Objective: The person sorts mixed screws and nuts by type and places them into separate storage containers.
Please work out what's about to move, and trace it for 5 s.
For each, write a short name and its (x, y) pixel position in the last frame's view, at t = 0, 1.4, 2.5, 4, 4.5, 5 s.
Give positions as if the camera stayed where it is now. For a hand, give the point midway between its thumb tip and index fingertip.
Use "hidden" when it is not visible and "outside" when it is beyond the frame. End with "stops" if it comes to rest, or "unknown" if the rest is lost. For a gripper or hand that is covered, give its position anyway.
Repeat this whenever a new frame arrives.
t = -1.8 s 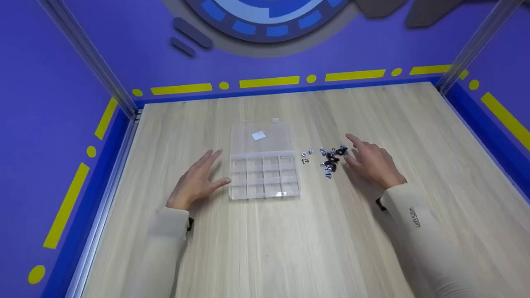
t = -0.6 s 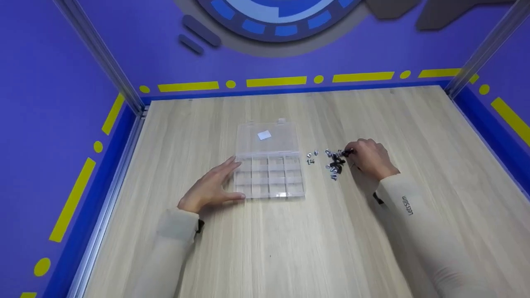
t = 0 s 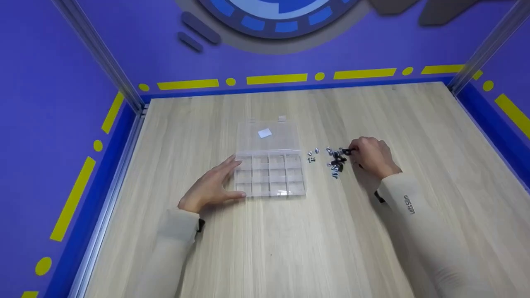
black wing nut: (347, 151) (290, 145) (276, 160) stops
right hand: (354, 154) (298, 144) (280, 162) (281, 159) (307, 151) (342, 156)

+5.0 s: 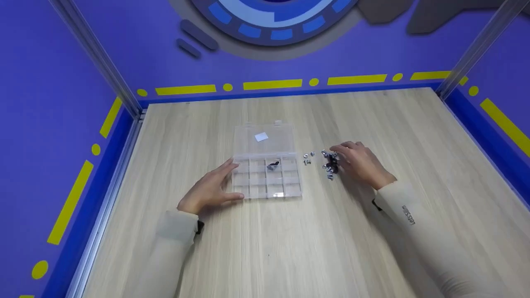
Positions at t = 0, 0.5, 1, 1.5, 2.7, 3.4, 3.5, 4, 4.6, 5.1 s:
black wing nut: (357, 165) (357, 165) (357, 165) (357, 164) (323, 148) (280, 151) (278, 152) (276, 158) (274, 162) (274, 163)
right hand: (337, 158) (350, 164) (352, 168) (351, 168) (320, 151) (281, 152) (279, 153) (275, 160) (276, 164) (276, 166)

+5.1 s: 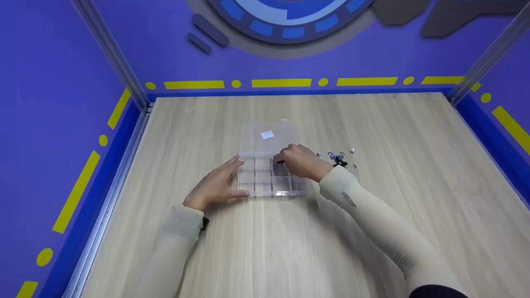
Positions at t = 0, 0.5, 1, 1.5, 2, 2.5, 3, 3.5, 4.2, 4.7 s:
black wing nut: (340, 161) (340, 161) (340, 161) (340, 161) (340, 161) (340, 161) (339, 162) (340, 162) (341, 160) (331, 152)
right hand: (282, 165) (282, 164) (300, 153) (334, 155) (342, 163) (344, 165) (343, 168) (343, 168) (344, 164) (335, 157)

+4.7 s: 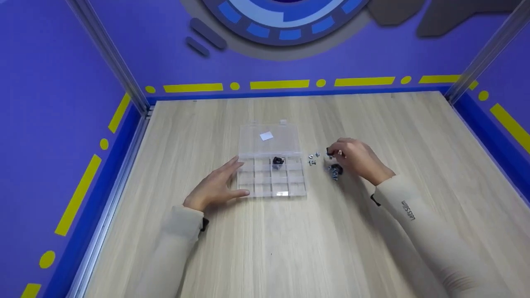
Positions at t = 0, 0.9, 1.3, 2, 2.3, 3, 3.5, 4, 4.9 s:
black wing nut: (330, 151) (287, 152) (280, 157) stops
right hand: (334, 157) (293, 159) (287, 161) (284, 164) (283, 164) (285, 161) (306, 151) (327, 157) (336, 170)

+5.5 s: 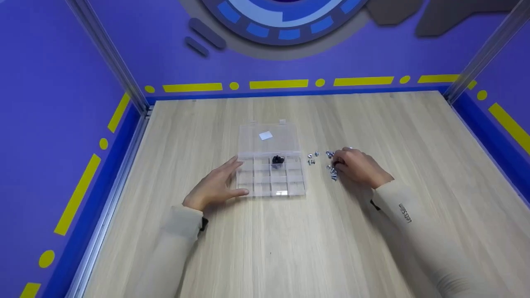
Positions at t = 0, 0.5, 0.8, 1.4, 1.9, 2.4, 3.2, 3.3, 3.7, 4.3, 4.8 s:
black wing nut: (335, 163) (327, 155) (310, 153) (284, 150) (280, 153) (279, 157) stops
right hand: (337, 167) (328, 161) (310, 158) (286, 153) (282, 155) (281, 155) (278, 163) (278, 163) (284, 153) (333, 146) (347, 152)

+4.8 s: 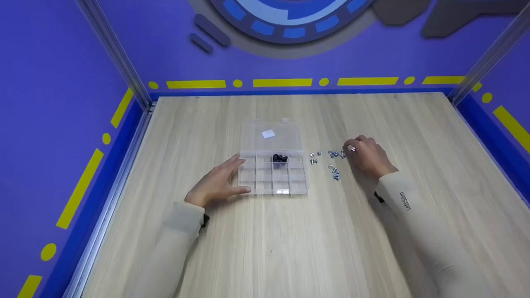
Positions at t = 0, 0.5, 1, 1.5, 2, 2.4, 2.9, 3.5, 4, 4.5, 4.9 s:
small silver screw: (353, 149) (354, 150) (353, 149) (347, 145) (341, 145) (333, 145) (315, 146) (297, 151) (294, 158) (293, 160) (292, 166)
right hand: (350, 152) (353, 154) (354, 154) (347, 151) (343, 150) (335, 150) (319, 150) (304, 154) (302, 163) (302, 166) (304, 158)

